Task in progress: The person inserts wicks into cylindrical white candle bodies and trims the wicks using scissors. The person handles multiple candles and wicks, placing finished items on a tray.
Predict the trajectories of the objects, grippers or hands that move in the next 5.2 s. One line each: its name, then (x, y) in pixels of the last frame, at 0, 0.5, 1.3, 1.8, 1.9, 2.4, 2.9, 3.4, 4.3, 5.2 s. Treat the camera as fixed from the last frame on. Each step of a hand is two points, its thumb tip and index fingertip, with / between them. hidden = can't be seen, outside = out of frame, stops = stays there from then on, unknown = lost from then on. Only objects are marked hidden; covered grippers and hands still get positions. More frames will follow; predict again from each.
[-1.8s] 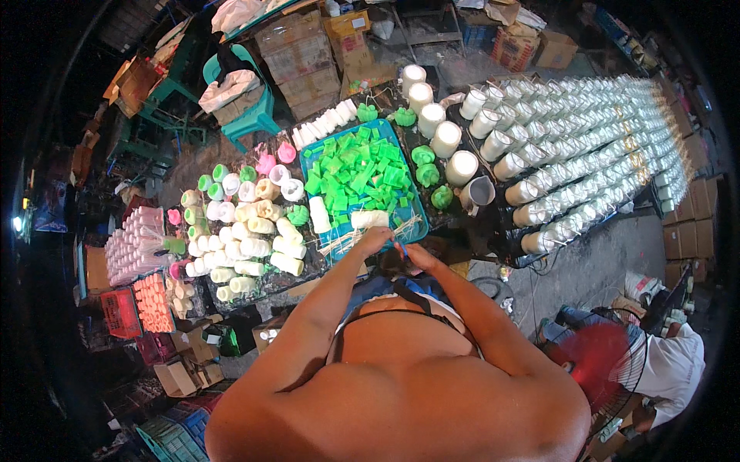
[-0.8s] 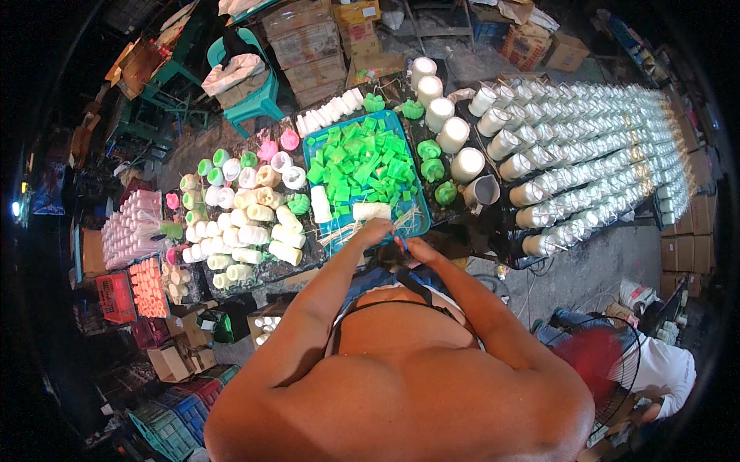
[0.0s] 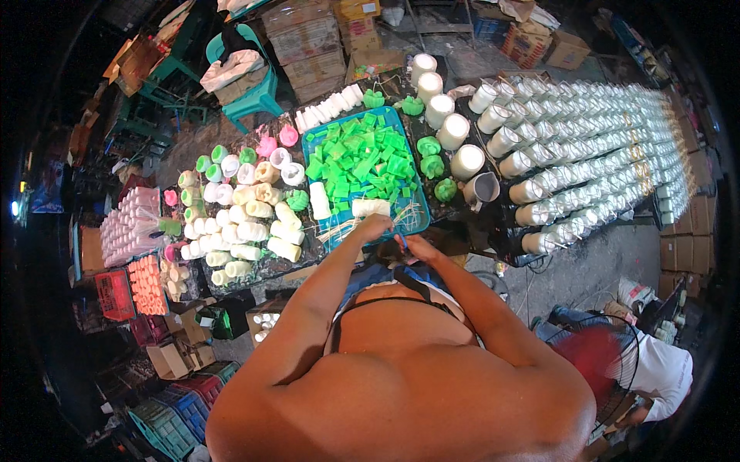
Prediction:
blue-handled scissors: (400, 239) (399, 241) (399, 231) (395, 159) (394, 161) stops
left hand: (392, 227)/(389, 233) (388, 228)/(386, 233) (378, 222)/(376, 221) (334, 226)/(331, 222) (334, 225)/(327, 220) (324, 222)/(319, 233) (318, 222)/(315, 226) (334, 227)/(329, 226) (332, 235)/(329, 234) (330, 223)/(329, 224)
right hand: (395, 236)/(398, 248) (393, 236)/(397, 248) (398, 224)/(394, 247) (398, 163)/(406, 161) (391, 161)/(401, 157) (384, 192)/(386, 191) (379, 195)/(382, 196) (368, 197)/(372, 198) (370, 233)/(351, 218) (358, 234)/(353, 227)

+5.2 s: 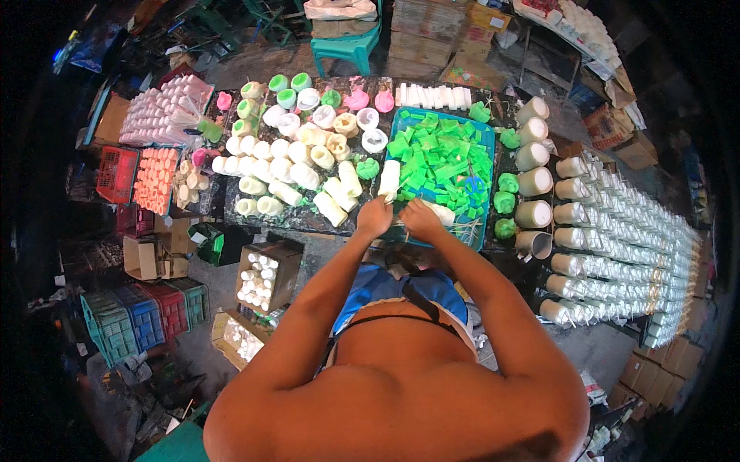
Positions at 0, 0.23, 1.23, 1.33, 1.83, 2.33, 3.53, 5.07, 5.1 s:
bundle of white wicks: (395, 211) (384, 214) (388, 167) (374, 163) (366, 176) (355, 154) (377, 178) stops
left hand: (389, 204)/(385, 203) (371, 184)/(374, 194) (390, 164)/(405, 165) (382, 165)/(399, 167) (366, 155)/(378, 173) (370, 154)/(384, 170) (374, 163)/(395, 175) (377, 156)/(379, 174) (366, 153)/(371, 171)
right hand: (407, 226)/(407, 218) (402, 220)/(403, 215) (395, 189)/(395, 165) (392, 194)/(389, 169) (406, 172)/(386, 171) (422, 166)/(412, 167) (393, 170)/(400, 169) (403, 137)/(392, 127) (407, 140)/(393, 132)

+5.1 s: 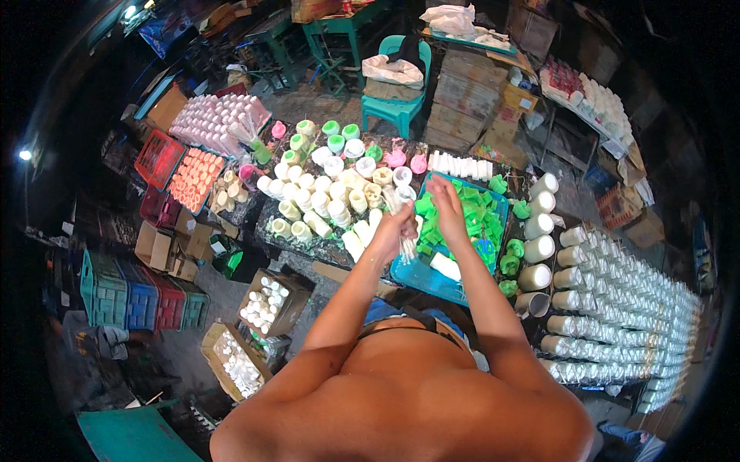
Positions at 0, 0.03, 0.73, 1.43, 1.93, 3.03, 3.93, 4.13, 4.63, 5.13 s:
bundle of white wicks: (400, 222) (400, 222) (419, 198) (432, 201) (426, 205) (401, 197) (423, 205) (431, 199) (397, 182) (335, 186)
left hand: (406, 203)/(405, 218) (397, 199)/(398, 214) (433, 193)/(433, 211) (435, 208)/(428, 214) (431, 213)/(424, 217) (405, 190)/(408, 208) (390, 185)/(427, 189) (394, 187)/(425, 186) (392, 175)/(413, 184) (314, 169)/(326, 184)
right hand: (429, 190)/(422, 182) (432, 193)/(422, 186) (463, 208)/(440, 198) (439, 155)/(446, 156) (437, 169)/(440, 171) (410, 191)/(418, 191) (427, 174)/(421, 198) (424, 176)/(422, 189) (389, 190)/(396, 190) (340, 199)/(342, 202)

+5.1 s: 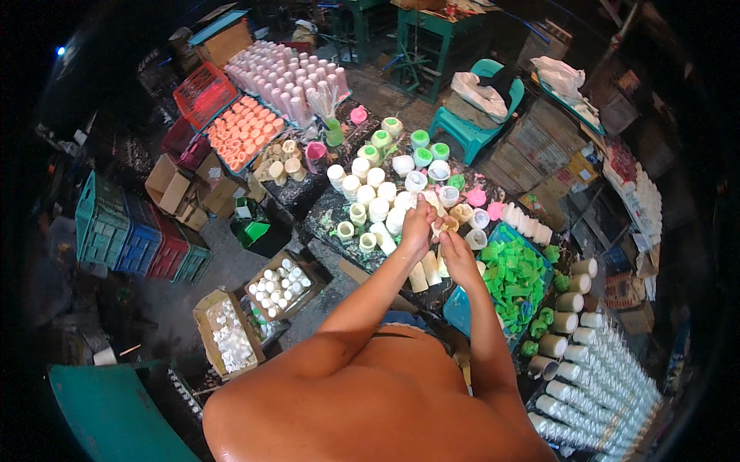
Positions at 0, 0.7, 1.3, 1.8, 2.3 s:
bundle of white wicks: (437, 221) (405, 224) (345, 166) (341, 141) (337, 123)
left hand: (422, 195)/(430, 215) (367, 204)/(373, 216) (330, 156)/(328, 165) (324, 138)/(324, 142) (235, 191)/(243, 189)
right hand: (439, 237)/(436, 237) (406, 223)/(403, 218) (345, 161)/(349, 157) (336, 138)/(342, 138) (347, 118)/(350, 117)

